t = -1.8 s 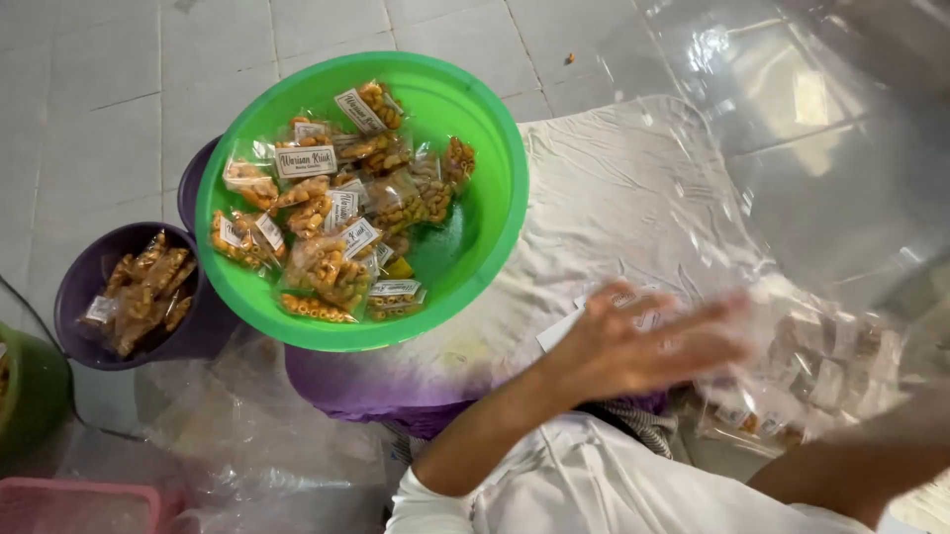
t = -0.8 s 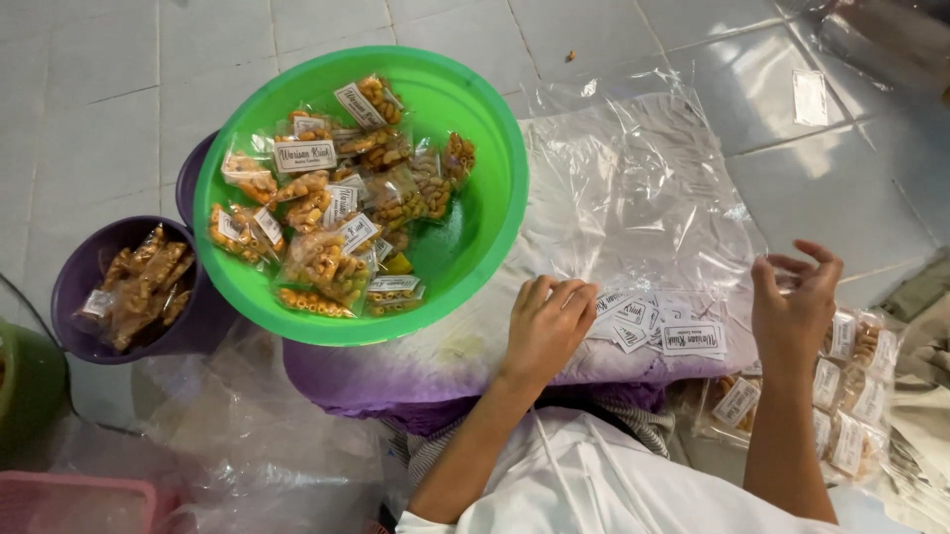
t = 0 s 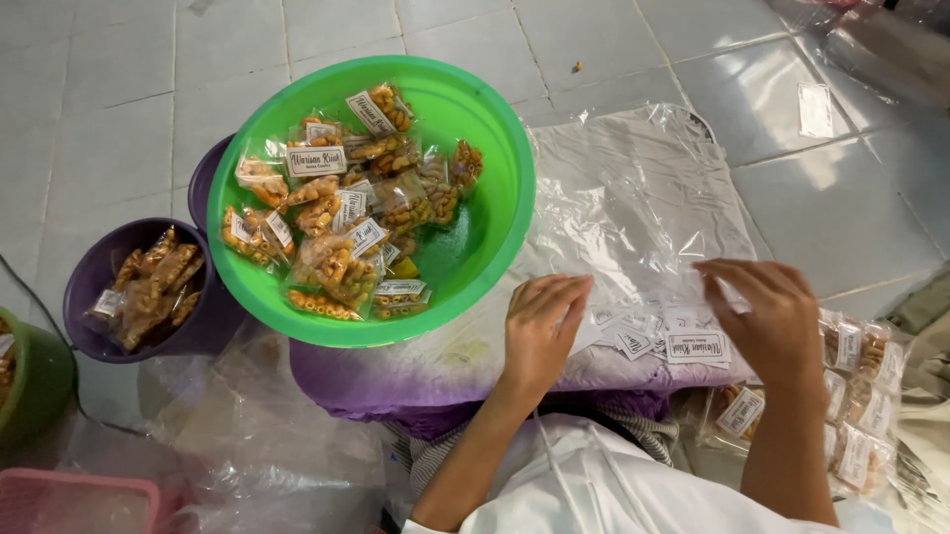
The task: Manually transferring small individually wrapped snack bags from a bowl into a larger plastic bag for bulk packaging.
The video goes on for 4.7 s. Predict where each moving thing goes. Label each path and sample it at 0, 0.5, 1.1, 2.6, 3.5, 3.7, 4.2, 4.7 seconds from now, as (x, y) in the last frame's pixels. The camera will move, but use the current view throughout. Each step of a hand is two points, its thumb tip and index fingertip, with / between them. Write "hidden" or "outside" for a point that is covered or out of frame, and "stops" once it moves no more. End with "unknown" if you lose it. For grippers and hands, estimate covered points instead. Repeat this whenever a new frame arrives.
large clear plastic bag: (631, 215) (661, 214) (648, 227) (653, 220) (659, 241) (662, 245) (666, 282) (664, 290)
small labeled snack packet: hidden hidden hidden (476, 179) (700, 323) (688, 314) (633, 252) (586, 220)
left hand: (586, 299)/(589, 281) (564, 292)/(562, 269) (582, 321)/(588, 303) (607, 317)/(606, 305) (630, 295)/(625, 281) (640, 313)/(635, 302) (674, 397)/(677, 400) (683, 425)/(685, 425)
right hand: (705, 278)/(701, 268) (777, 267)/(784, 252) (716, 381)/(691, 282) (507, 207)/(498, 154) (723, 332)/(705, 310) (707, 317)/(687, 307) (662, 279)/(646, 271) (615, 243)/(598, 233)

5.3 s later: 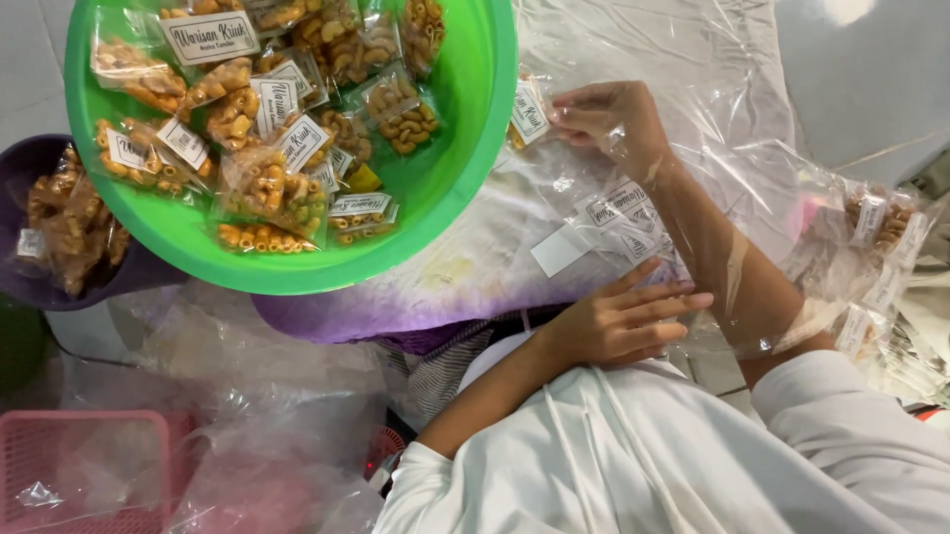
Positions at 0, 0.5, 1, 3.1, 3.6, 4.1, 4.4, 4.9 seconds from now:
large clear plastic bag: (661, 171) (663, 170) (670, 148) (732, 224) stops
small labeled snack packet: (525, 113) (526, 84) (578, 80) stops
small labeled macaroni snack packet: (260, 187) (260, 187) (260, 187) (289, 188) (301, 188) (377, 122) (264, 123) (494, 232)
left hand: (671, 343)/(679, 331) (666, 334)/(657, 332) (651, 312)/(659, 295) (315, 200)/(314, 179) (332, 213)/(319, 173) (342, 145)/(316, 118) (262, 134)/(234, 97) (401, 170)/(415, 140)
right hand: (559, 120)/(558, 101) (550, 109)/(562, 96) (623, 167)/(602, 117) unknown

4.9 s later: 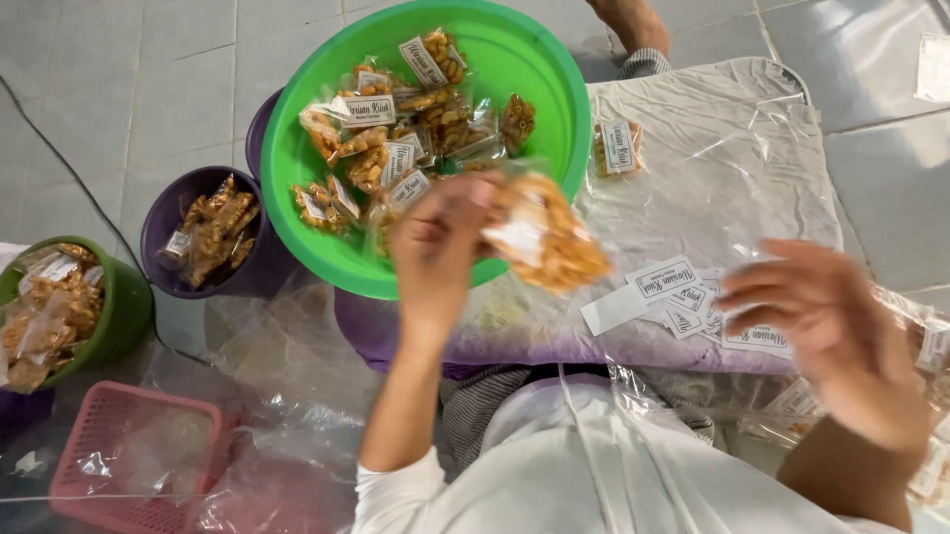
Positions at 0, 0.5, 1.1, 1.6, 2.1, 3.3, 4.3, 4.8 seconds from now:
large clear plastic bag: (712, 230) (712, 230) (712, 230) (704, 257) (718, 238) (717, 237) (698, 239) (698, 236)
small labeled macaroni snack packet: (542, 233) (636, 261) (754, 247) (876, 257) (870, 237) (715, 282) (633, 212) (669, 159)
left hand: (482, 193)/(494, 177) (653, 293)/(642, 236) (639, 387)/(655, 330) (635, 429)/(678, 378) (660, 421)/(696, 332) (705, 353)/(715, 339) (684, 388)/(706, 380) (693, 393)/(704, 384)
right hand: (818, 324)/(766, 249) (667, 302)/(658, 251) (791, 266)/(767, 247) (929, 281)/(862, 270) (910, 255)/(907, 214) (752, 295)/(747, 258) (649, 244)/(667, 218) (649, 216)/(664, 175)

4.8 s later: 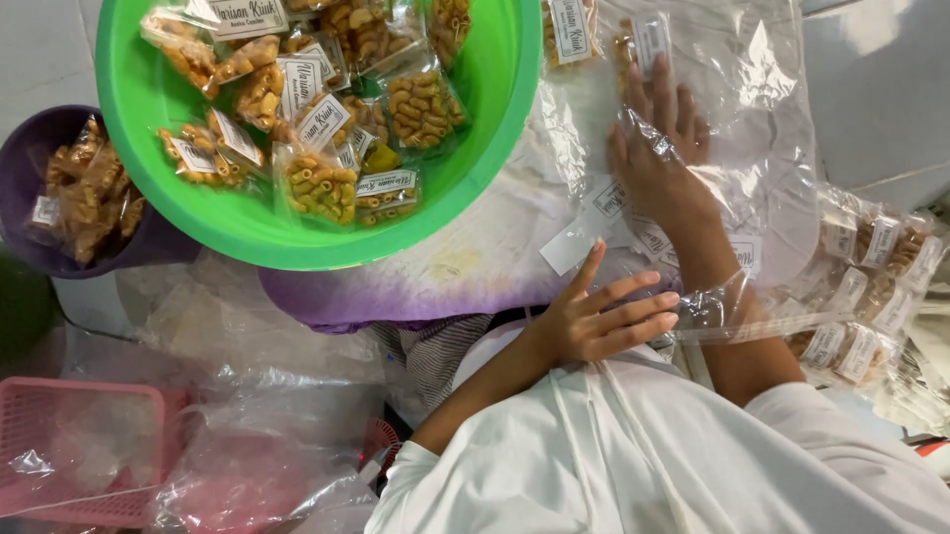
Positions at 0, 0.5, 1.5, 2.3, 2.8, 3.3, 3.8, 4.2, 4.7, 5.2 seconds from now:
large clear plastic bag: (683, 156) (678, 155) (677, 169) stops
small labeled macaroni snack packet: (643, 50) (621, 36) (654, 94) (645, 107) (650, 114) (651, 113) (665, 78) (647, 52) (634, 62) (627, 82)
right hand: (616, 125)/(635, 72) (628, 126)/(650, 60) (644, 151)/(670, 121) (670, 131)/(656, 93) (645, 145)/(653, 121) (659, 153)/(692, 114) (660, 112)/(694, 87) (642, 65)/(687, 24) (675, 68)/(667, 66) (658, 93)/(678, 85)

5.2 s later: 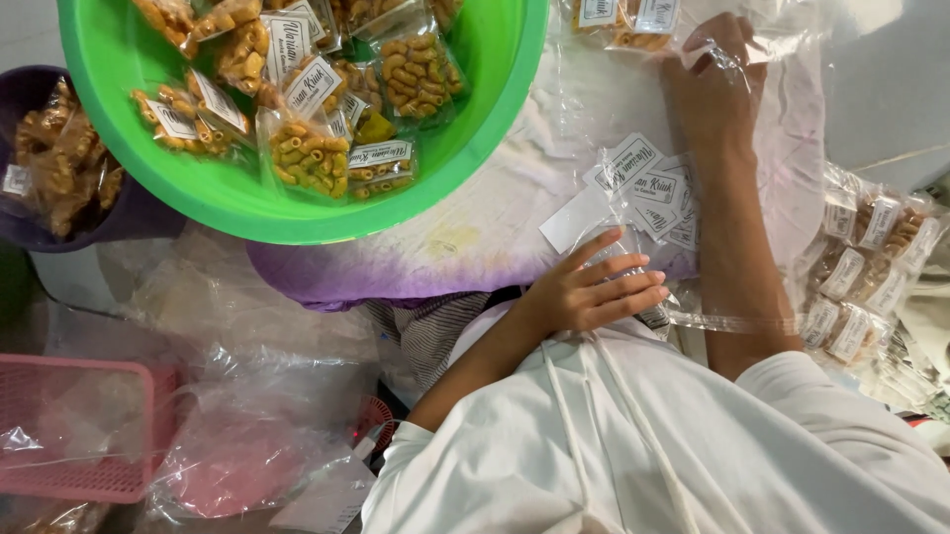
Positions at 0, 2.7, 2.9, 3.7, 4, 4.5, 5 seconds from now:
large clear plastic bag: (690, 148) (687, 172) (674, 160) (692, 167) stops
small labeled macaroni snack packet: (307, 157) (307, 157) (307, 157) (331, 160) (446, 134) (618, 183) (628, 219)
left hand: (645, 295)/(661, 291) (595, 308)/(630, 286) (585, 292)/(615, 276) (279, 148)/(280, 150) (506, 202)/(505, 201) (619, 223)/(625, 214) (598, 277)/(586, 227)

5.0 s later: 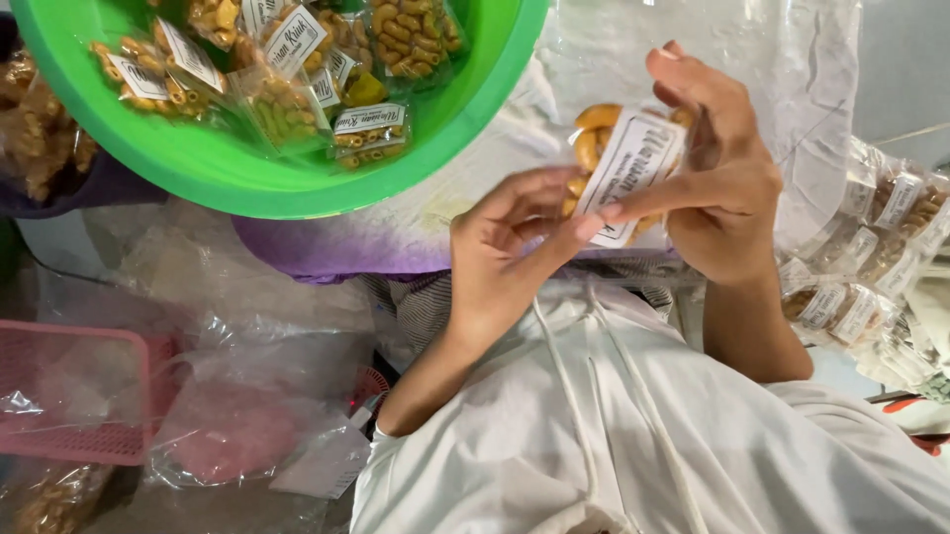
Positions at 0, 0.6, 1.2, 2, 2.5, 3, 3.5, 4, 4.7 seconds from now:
large clear plastic bag: (705, 104) (707, 125) (742, 113) (725, 108) (716, 80) (739, 46) (740, 53) (747, 55) (745, 66)
small labeled macaroni snack packet: (628, 174) (866, 75) (701, 281) outside outside outside outside stops
left hand: (593, 232)/(581, 178) (601, 310)/(652, 250) (660, 195)/(672, 161) (681, 241)/(688, 240) (676, 248)/(697, 252) (682, 259)/(707, 246) (679, 257)/(702, 243) (659, 297)/(686, 247) (342, 2)/outside
right hand: (619, 186)/(619, 212) (883, 116)/(931, 24) (752, 273)/(725, 257) (759, 13)/outside outside outside outside (647, 45)/outside (806, 300)/(749, 302)

